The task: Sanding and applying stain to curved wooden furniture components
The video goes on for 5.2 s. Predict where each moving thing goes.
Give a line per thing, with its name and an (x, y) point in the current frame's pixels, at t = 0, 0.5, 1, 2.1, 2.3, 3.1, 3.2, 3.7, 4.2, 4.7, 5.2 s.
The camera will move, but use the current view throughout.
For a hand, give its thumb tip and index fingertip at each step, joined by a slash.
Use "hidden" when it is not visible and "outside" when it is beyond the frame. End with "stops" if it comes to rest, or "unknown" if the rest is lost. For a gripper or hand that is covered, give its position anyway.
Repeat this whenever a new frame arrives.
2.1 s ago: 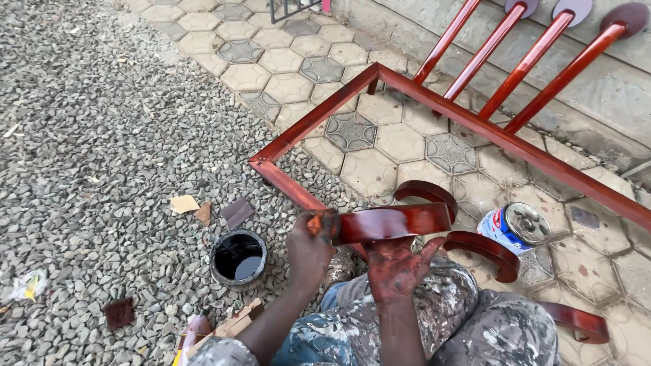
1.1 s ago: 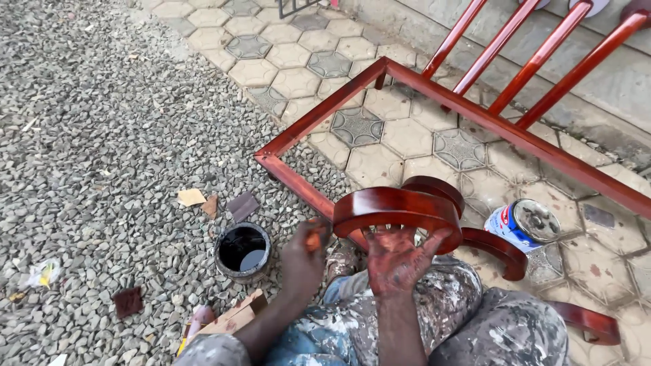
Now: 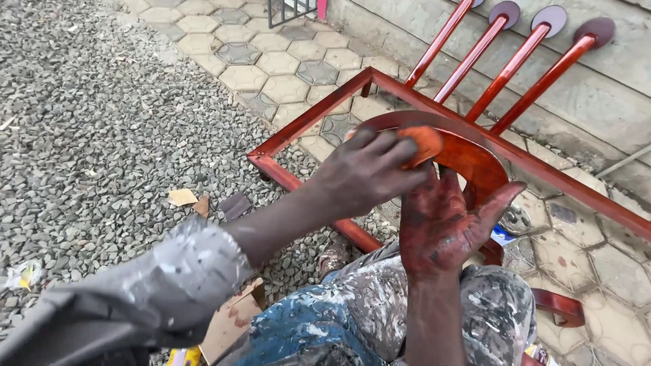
glossy dark red curved wooden piece: (453, 142) (440, 128) (437, 130) (483, 203) (472, 193) (456, 194) (454, 198) (462, 197) (475, 201) (471, 198) (452, 193)
orange staining rag: (419, 144) (341, 180) (336, 174) (430, 187) (393, 251) (371, 220) (368, 230) (383, 255) (385, 257) (382, 241) (376, 270)
left hand: (400, 168)/(419, 171) (326, 197)/(352, 191) (326, 189)/(345, 183) (431, 201)/(430, 188) (397, 258)/(398, 249) (379, 227)/(378, 217) (371, 229)/(374, 223) (389, 261)/(391, 255) (392, 263)/(399, 251) (375, 220)/(388, 221) (379, 237)/(388, 247)
right hand: (522, 191)/(458, 166) (545, 203)/(494, 145) (555, 198)/(486, 142) (532, 212)/(552, 187) (553, 193)/(473, 148) (553, 205)/(481, 173) (559, 209)/(488, 174) (565, 214)/(490, 177) (579, 213)/(508, 178) (577, 213)/(501, 175) (552, 207)/(479, 176)

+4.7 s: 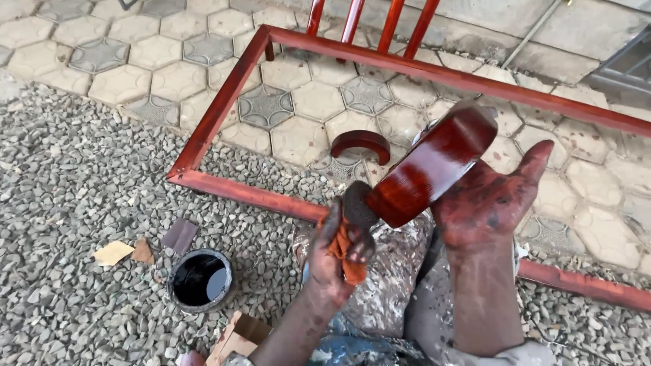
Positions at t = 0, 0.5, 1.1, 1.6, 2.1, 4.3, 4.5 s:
glossy dark red curved wooden piece: (437, 163) (416, 164) (361, 110) (313, 139) (290, 129) (309, 129) (309, 129)
matte reddish curved wooden piece: (497, 207) (497, 207) (497, 207) (497, 207) (497, 207) (471, 176) (435, 151)
orange staining rag: (351, 232) (355, 264) (277, 249) (279, 199) (287, 209) (285, 236) (285, 236)
left hand: (338, 215)/(351, 210) (348, 232)/(361, 239) (262, 223)/(276, 224) (279, 176)/(275, 175) (286, 176)/(287, 178) unknown
right hand: (555, 151)/(459, 122) (524, 149)/(438, 133) (431, 97)/(379, 103) (340, 126)/(320, 143) (312, 127)/(295, 137) (488, 187)/(482, 187) (454, 162)/(447, 163)

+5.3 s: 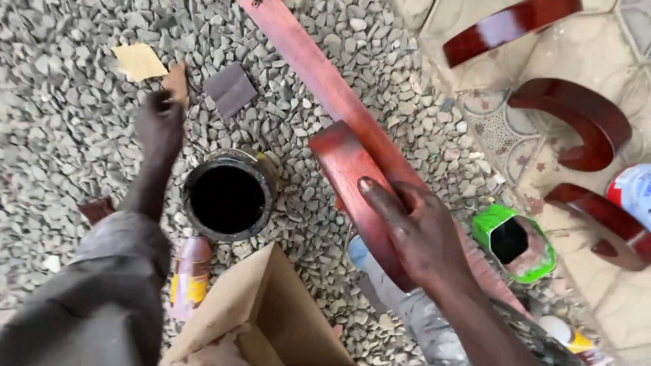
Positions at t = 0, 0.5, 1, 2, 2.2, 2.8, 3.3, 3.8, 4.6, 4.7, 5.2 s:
matte reddish curved wooden piece: (364, 201) (519, 175) (481, 232) outside (537, 340) (474, 340) (457, 358) outside outside (498, 325) outside
gray sandpaper sheet: (370, 294) (370, 294) (378, 304) outside outside outside outside outside outside outside outside
left hand: (179, 101)/(169, 93) (207, 266)/(202, 247) (419, 328)/(408, 330) outside outside outside outside outside outside outside outside
right hand: (366, 186)/(371, 191) (563, 213)/(541, 191) (547, 267)/(522, 260) outside outside outside outside outside outside outside outside

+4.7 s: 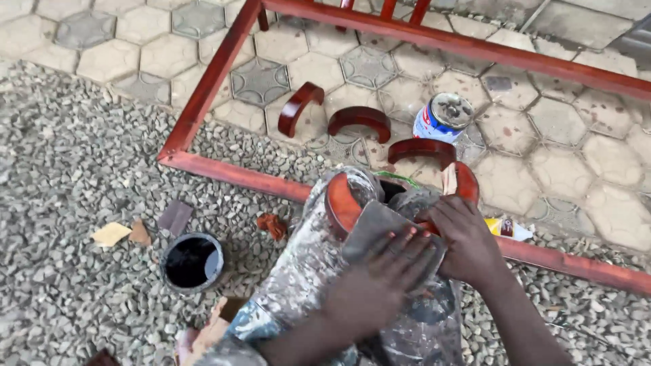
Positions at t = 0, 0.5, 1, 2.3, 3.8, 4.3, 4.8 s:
matte reddish curved wooden piece: (351, 213) (392, 238) (405, 251) (345, 219) (383, 243) (373, 241) (360, 228)
gray sandpaper sheet: (387, 239) (332, 178) (349, 234) (390, 257) (311, 210) (295, 195) (270, 202)
left hand: (409, 284)/(417, 249) (348, 196)/(352, 190) (377, 259)/(376, 255) (424, 305)/(433, 259) (350, 236)/(347, 201) (312, 196)/(312, 192) (257, 174)/(267, 185)
right hand: (407, 247)/(422, 225) (389, 265)/(414, 228) (382, 273)/(408, 231) (424, 261)/(421, 238) (410, 280)/(429, 236) (408, 278)/(430, 236) (360, 252)/(384, 221)

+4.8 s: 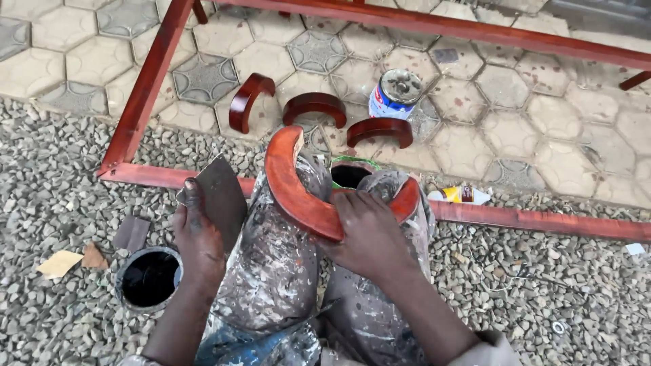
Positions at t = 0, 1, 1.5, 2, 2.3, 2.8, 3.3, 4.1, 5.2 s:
matte reddish curved wooden piece: (313, 213) (342, 211) (358, 234) (333, 205) (338, 216) (353, 252) (346, 194) (362, 227) (358, 209)
gray sandpaper sheet: (219, 201) (288, 158) (308, 185) (276, 153) (289, 160) (315, 190) (242, 179) (329, 182) (296, 143)
left hand: (198, 175)/(215, 184) (334, 168)/(350, 163) (348, 222)/(363, 206) (302, 156)/(313, 149) (336, 178)/(348, 160) (352, 227)/(358, 224) (219, 162)/(230, 174) (344, 205)/(361, 183) (339, 151)/(349, 128)
right hand: (317, 237)/(336, 203) (379, 180)/(367, 205) (378, 184)/(369, 197) (381, 178)/(359, 201) (384, 182)/(353, 203) (382, 182)/(366, 201) (369, 184)/(358, 182) (379, 177)/(356, 186) (372, 171)/(356, 177)

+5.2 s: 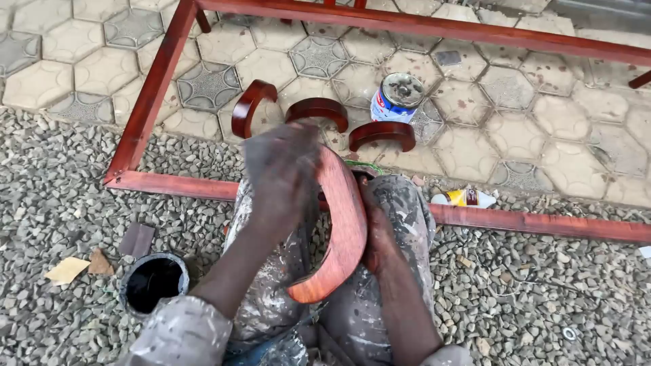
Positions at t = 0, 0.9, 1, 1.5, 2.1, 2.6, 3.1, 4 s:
matte reddish curved wooden piece: (344, 219) (336, 218) (344, 242) (352, 228) (380, 225) (361, 243) (369, 244) (357, 235)
gray sandpaper sheet: (277, 155) (258, 167) (304, 179) (285, 153) (343, 162) (355, 173) (346, 183) (320, 164)
left hand: (321, 162)/(331, 139) (305, 172)/(302, 150) (344, 195)/(347, 179) (335, 174)/(329, 137) (336, 197)/(349, 151) (364, 210)/(378, 175) (346, 209)/(358, 187) (343, 193)/(342, 164)
right hand: (357, 180)/(342, 186) (335, 170)/(333, 177) (337, 171)/(335, 179) (357, 179)/(342, 178) (400, 185)/(382, 181) (375, 199)/(378, 179) (380, 187)/(369, 180) (370, 192)/(362, 186)

